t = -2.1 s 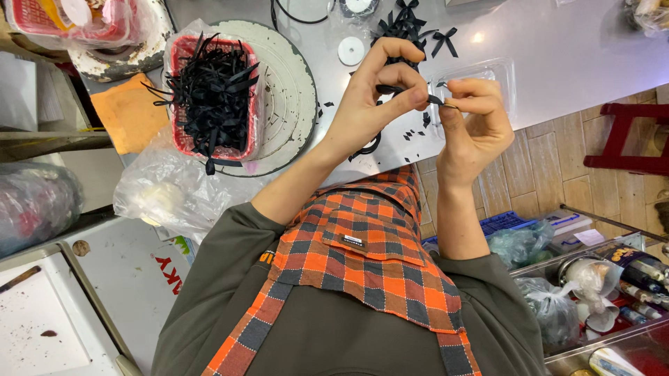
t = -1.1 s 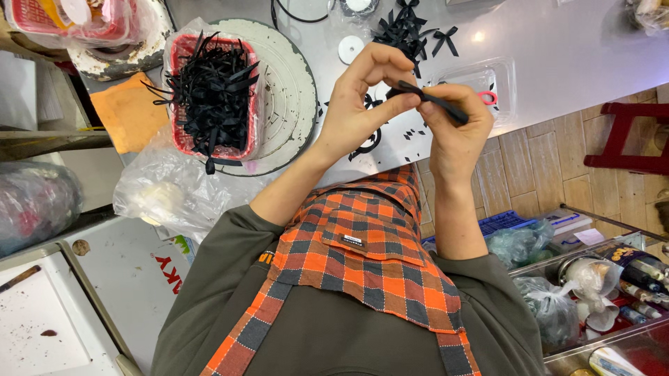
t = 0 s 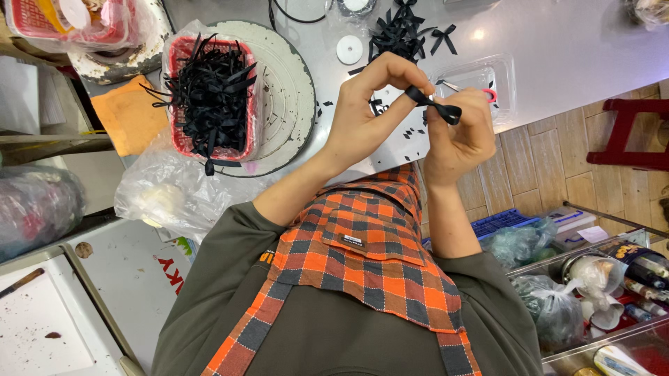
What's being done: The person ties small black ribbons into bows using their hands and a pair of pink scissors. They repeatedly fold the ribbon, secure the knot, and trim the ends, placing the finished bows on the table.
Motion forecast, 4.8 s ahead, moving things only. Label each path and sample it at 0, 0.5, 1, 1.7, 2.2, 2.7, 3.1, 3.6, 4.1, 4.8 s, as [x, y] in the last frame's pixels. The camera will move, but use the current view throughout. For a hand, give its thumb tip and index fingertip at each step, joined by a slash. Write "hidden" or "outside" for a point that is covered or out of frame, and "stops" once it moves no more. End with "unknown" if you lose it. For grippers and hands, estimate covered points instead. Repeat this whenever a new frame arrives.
black ribbon bow: [433, 104] [430, 101] [427, 104] [424, 117] [436, 113] [439, 109] [439, 112] [458, 113] [444, 106] [438, 110]
left hand: [416, 95]/[420, 84] [412, 87]/[412, 76] [416, 91]/[414, 79] [418, 93]/[423, 84] [417, 101]/[428, 91] [426, 107]/[433, 100] [418, 105]/[418, 75] [420, 112]/[400, 74] [421, 107]/[440, 82] [422, 94]/[419, 94]
right hand: [427, 102]/[437, 106] [444, 102]/[454, 87] [445, 104]/[445, 94] [439, 121]/[455, 111] [458, 97]/[444, 95] [443, 95]/[420, 93] [481, 96]/[486, 84] [499, 97]/[503, 86] [459, 93]/[465, 94] [452, 99]/[465, 93]

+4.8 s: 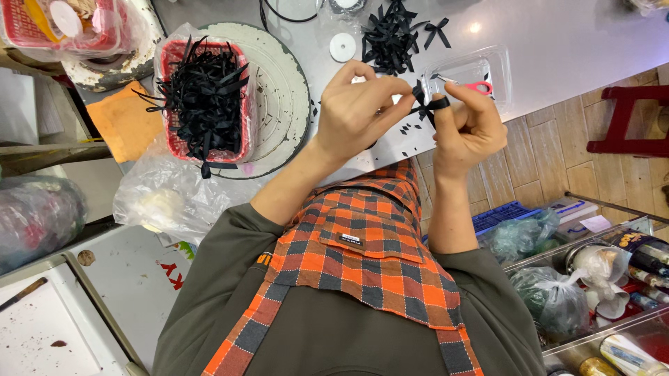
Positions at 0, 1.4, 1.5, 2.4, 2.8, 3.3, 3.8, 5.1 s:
black ribbon bow: [426, 107] [440, 107] [440, 107] [426, 108] [414, 109] [435, 93] [417, 76] [425, 76]
pink-handled scissors: [467, 88] [467, 88] [467, 88] [467, 88] [467, 88] [467, 84] [467, 83] [427, 143]
left hand: [409, 92]/[405, 91] [416, 100]/[427, 81] [420, 98]/[428, 83] [409, 98]/[393, 78] [401, 98]/[390, 76] [413, 122]/[413, 85] [400, 100]/[384, 79] [405, 116]/[417, 84]
right hand: [441, 94]/[453, 88] [461, 101]/[480, 115] [461, 101]/[480, 114] [445, 106]/[463, 118] [419, 119]/[425, 100] [437, 100]/[443, 94] [480, 89]/[481, 74] [420, 169]/[417, 141]

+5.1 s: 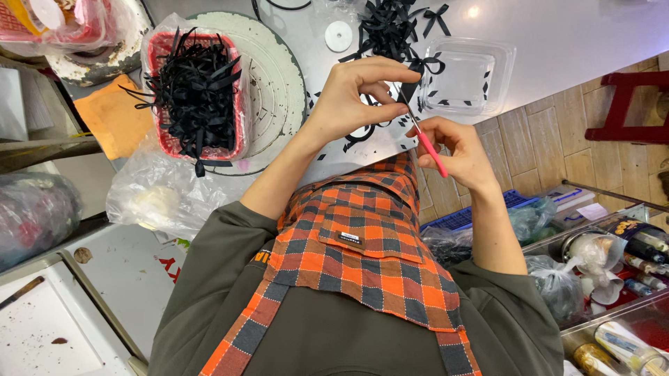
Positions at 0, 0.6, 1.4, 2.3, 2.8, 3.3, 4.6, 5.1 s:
black ribbon bow: [420, 69] [394, 47] hidden hidden hidden hidden hidden hidden
pink-handled scissors: [423, 139] [468, 78] [461, 75] stops
black ribbon bow: hidden [389, 97] [392, 93] [403, 91] [433, 79] [437, 105] [433, 105] [427, 105]
left hand: [400, 111]/[413, 77] [393, 69]/[397, 40] [395, 76]/[400, 51] [395, 87]/[390, 92] [392, 82]/[393, 86] [393, 112]/[395, 109] [422, 119]/[433, 101] [420, 123]/[432, 100]
right hand: [416, 164]/[413, 135] [462, 101]/[474, 77] [393, 106]/[390, 102] [412, 97]/[405, 100] [465, 94]/[453, 101] [479, 107]/[472, 112] [442, 92]/[434, 91] [442, 112]/[428, 103]

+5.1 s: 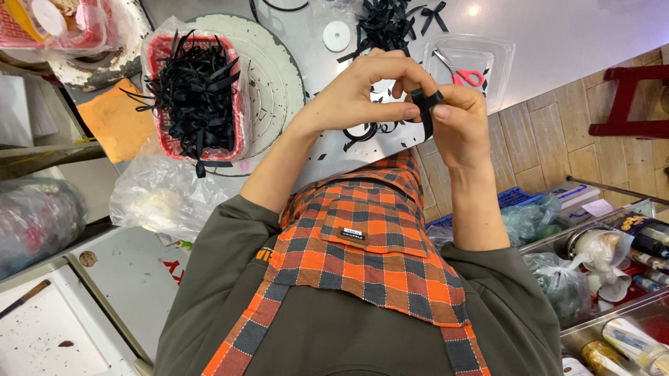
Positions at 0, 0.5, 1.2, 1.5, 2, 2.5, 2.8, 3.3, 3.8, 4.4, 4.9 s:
black ribbon bow: [425, 102] [426, 106] [439, 104] [431, 103] [431, 95] [419, 103] [429, 97] [430, 96] [446, 90] [438, 96] [427, 104]
left hand: [418, 121]/[430, 98] [420, 110]/[407, 81] [429, 108]/[424, 82] [422, 102]/[423, 97] [415, 87]/[411, 61] [429, 121]/[420, 81] [431, 116]/[420, 72] [414, 97]/[403, 61] [413, 97]/[426, 62] [419, 98]/[429, 83] [414, 87]/[414, 76]
right hand: [440, 109]/[426, 101] [443, 105]/[431, 99] [439, 97]/[457, 100] [430, 105]/[446, 105] [453, 97]/[468, 100] [445, 110]/[460, 109] [444, 99]/[449, 84] [429, 97]/[441, 82] [448, 95]/[496, 87] [436, 99]/[485, 87] [452, 95]/[465, 73]

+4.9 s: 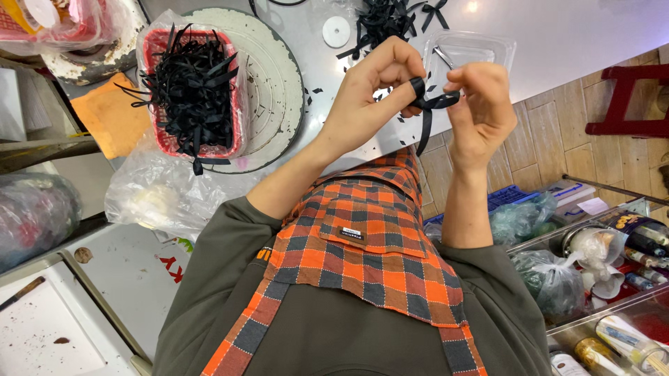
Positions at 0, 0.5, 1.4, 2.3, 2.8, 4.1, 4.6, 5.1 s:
black ribbon bow: [429, 103] [431, 105] [428, 111] [429, 102] [443, 106] [434, 97] [439, 110] [436, 106]
left hand: [415, 86]/[415, 75] [412, 92]/[413, 78] [409, 101]/[414, 87] [403, 91]/[405, 85] [420, 118]/[409, 75] [421, 103]/[413, 69] [417, 118]/[409, 87] [415, 110]/[433, 85]
right hand: [453, 95]/[467, 73] [444, 92]/[448, 84] [441, 96]/[450, 93] [473, 91]/[474, 70] [467, 82]/[479, 74] [444, 80]/[448, 79] [450, 90]/[472, 99] [449, 92]/[465, 98]

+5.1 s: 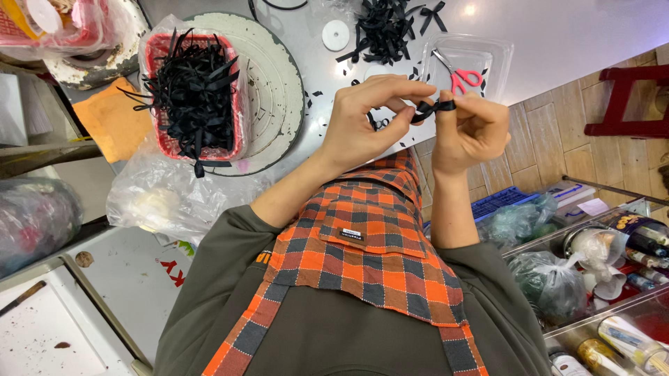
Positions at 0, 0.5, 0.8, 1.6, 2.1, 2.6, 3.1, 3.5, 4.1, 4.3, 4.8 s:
left hand: [412, 112]/[429, 87] [408, 103]/[413, 97] [409, 98]/[409, 91] [412, 101]/[423, 86] [416, 99]/[428, 86] [414, 103]/[415, 85] [413, 103]/[422, 89] [406, 97]/[405, 88] [419, 97]/[425, 83] [411, 93]/[412, 85] [417, 116]/[410, 72]
right hand: [446, 93]/[462, 99] [440, 95]/[457, 103] [439, 100]/[453, 110] [434, 101]/[447, 113] [446, 94]/[459, 103] [434, 99]/[448, 110] [441, 100]/[454, 109] [451, 102]/[474, 110] [455, 107]/[470, 119] [459, 108]/[466, 130] [465, 99]/[483, 121]

